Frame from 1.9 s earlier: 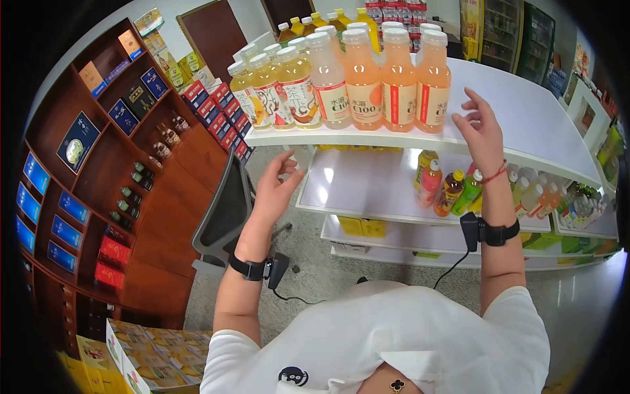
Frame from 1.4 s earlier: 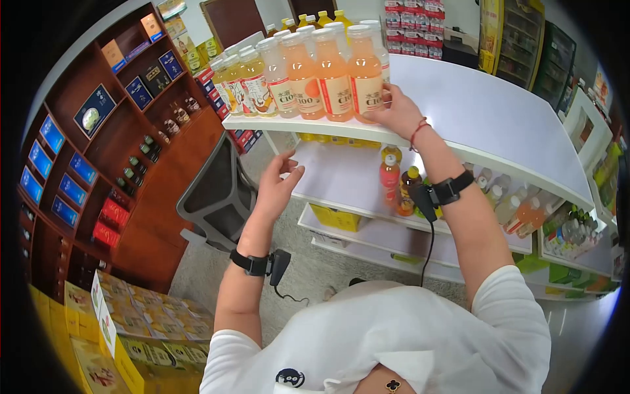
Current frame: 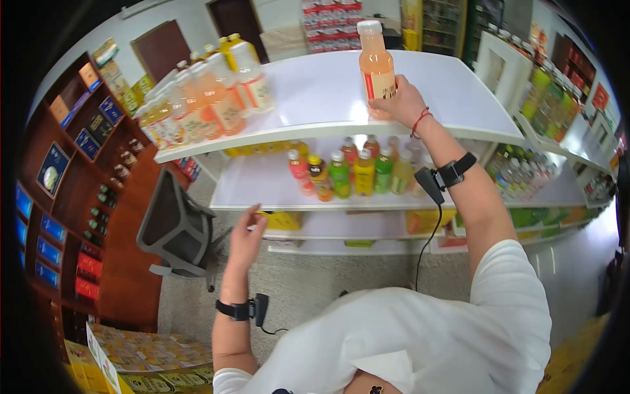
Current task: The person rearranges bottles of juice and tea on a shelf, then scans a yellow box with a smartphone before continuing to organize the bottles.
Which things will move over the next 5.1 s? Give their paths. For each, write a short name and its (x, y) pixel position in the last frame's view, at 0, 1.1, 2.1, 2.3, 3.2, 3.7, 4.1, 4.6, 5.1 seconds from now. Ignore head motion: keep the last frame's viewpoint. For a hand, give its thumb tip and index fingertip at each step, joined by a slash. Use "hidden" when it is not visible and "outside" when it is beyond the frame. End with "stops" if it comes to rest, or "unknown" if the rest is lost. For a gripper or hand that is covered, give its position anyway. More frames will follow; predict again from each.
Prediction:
orange C100 juice bottle: (377, 72) (502, 81) (498, 81) (497, 81) (498, 83) (502, 85) (504, 85) (503, 87) (501, 83)
white C100 juice bottle: (253, 80) (253, 80) (253, 80) (253, 80) (253, 80) (253, 80) (254, 77) (246, 79) (348, 62)
left hand: (264, 220)/(259, 207) (430, 120)/(418, 109) (427, 100)/(417, 92) (422, 100)/(413, 94) (424, 102)/(414, 96) (327, 101)/(317, 96) (273, 89)/(241, 84) (271, 91)/(243, 97) (372, 78)/(349, 73)
right hand: (372, 104)/(390, 86) (497, 102)/(507, 94) (501, 105)/(502, 96) (505, 100)/(502, 93) (499, 103)/(498, 94) stops

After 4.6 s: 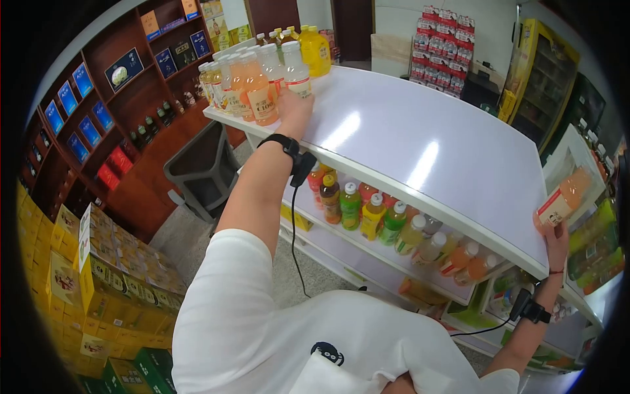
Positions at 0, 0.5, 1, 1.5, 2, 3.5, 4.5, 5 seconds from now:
white C100 juice bottle: (297, 76) (397, 97) (508, 153) (519, 157) (536, 170) (545, 178) stops
left hand: (314, 97)/(287, 93) (410, 125)/(390, 110) (507, 186)/(496, 160) (519, 190)/(504, 164) (533, 204)/(521, 175) (537, 212)/(525, 186) stops

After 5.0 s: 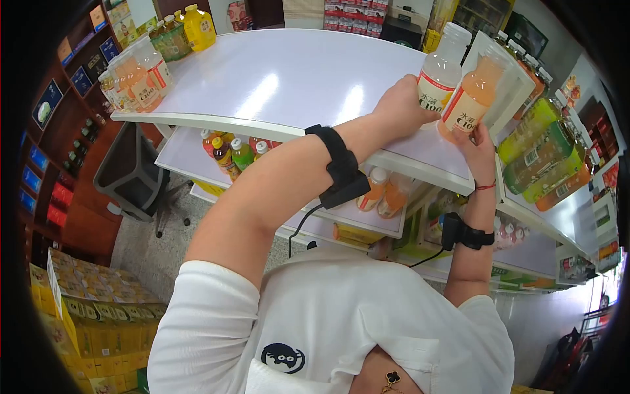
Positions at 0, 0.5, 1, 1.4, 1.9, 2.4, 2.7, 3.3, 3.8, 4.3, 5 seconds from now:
orange C100 juice bottle: (142, 87) (142, 87) (142, 87) (142, 87) (136, 80) (156, 76) (232, 44) (376, 54) (390, 60) (397, 63) (397, 65)
left hand: (436, 119)/(417, 92) (420, 127)/(413, 99) (413, 125)/(410, 95) (252, 54)/(232, 34) (150, 79)/(125, 90) (171, 79)/(159, 80) (248, 60)/(233, 52) (382, 81)/(369, 59) (399, 92)/(379, 66) (399, 111)/(387, 78) (394, 111)/(385, 84)

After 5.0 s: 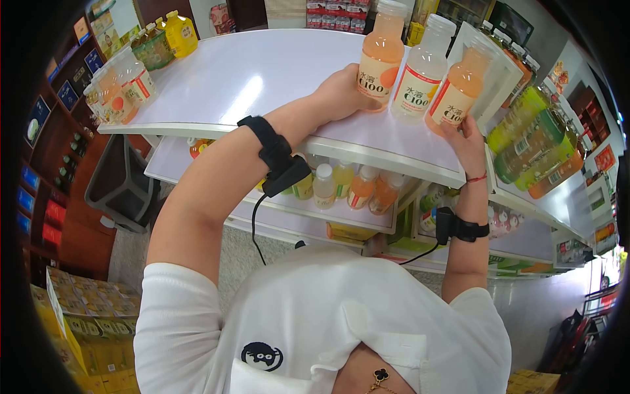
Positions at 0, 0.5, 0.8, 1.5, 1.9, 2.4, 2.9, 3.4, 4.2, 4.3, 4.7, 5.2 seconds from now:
white C100 juice bottle: (136, 79) (136, 79) (136, 79) (136, 79) (136, 79) (136, 79) (136, 79) (137, 77) (197, 61) (204, 60) (268, 50) (334, 50)
left hand: (379, 107)/(369, 80) (375, 111)/(366, 80) (369, 113)/(366, 81) (369, 111)/(363, 82) (366, 113)/(362, 79) (212, 99)/(213, 71) (138, 98)/(123, 92) (151, 83)/(130, 87) (200, 74)/(200, 60) (211, 75)/(211, 58) (275, 66)/(270, 47) (342, 77)/(341, 51)

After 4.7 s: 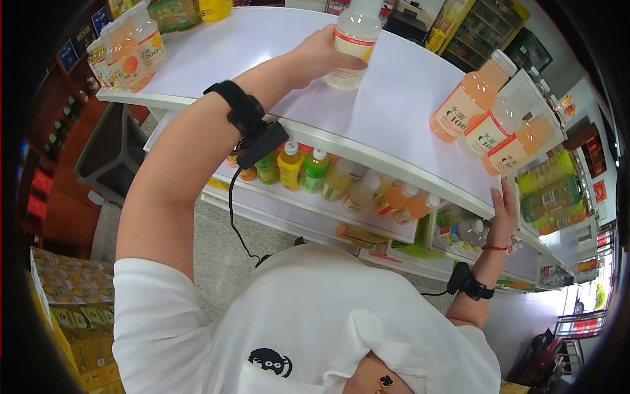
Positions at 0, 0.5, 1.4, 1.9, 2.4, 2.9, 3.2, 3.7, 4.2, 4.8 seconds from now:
white C100 juice bottle: (353, 43) (429, 71) (428, 73) (429, 74) (430, 73) (444, 76) (444, 76) (444, 76) hidden hidden
left hand: (365, 67)/(356, 40) (440, 107)/(436, 75) (434, 102)/(428, 76) (437, 107)/(429, 76) (438, 106)/(426, 75) (390, 105)/(378, 57) (178, 113)/(177, 88) (146, 192)/(147, 187) (174, 205)/(175, 203) (186, 174)/(185, 168)
right hand: (497, 190)/(502, 179) (496, 190)/(502, 180) (497, 191)/(502, 180) (496, 190)/(501, 180) (496, 190)/(503, 180) (502, 191)/(504, 182) (491, 212)/(502, 205) (212, 219)/(210, 208) (188, 183)/(192, 165) (187, 167)/(193, 159)

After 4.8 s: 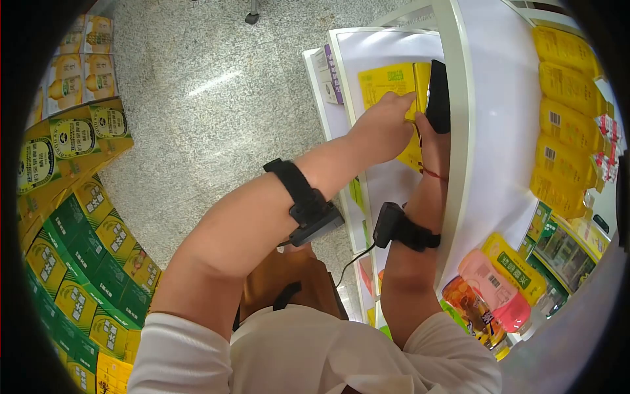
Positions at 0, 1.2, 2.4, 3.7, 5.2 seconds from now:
left hand: (405, 122)/(410, 96) (419, 127)/(421, 96) (420, 126)/(421, 93) (414, 130)/(423, 92) (401, 245)/(430, 145)
right hand: (420, 113)/(434, 107) (417, 118)/(437, 96) (416, 117)/(438, 92) (417, 116)/(433, 95) (381, 225)/(417, 191)

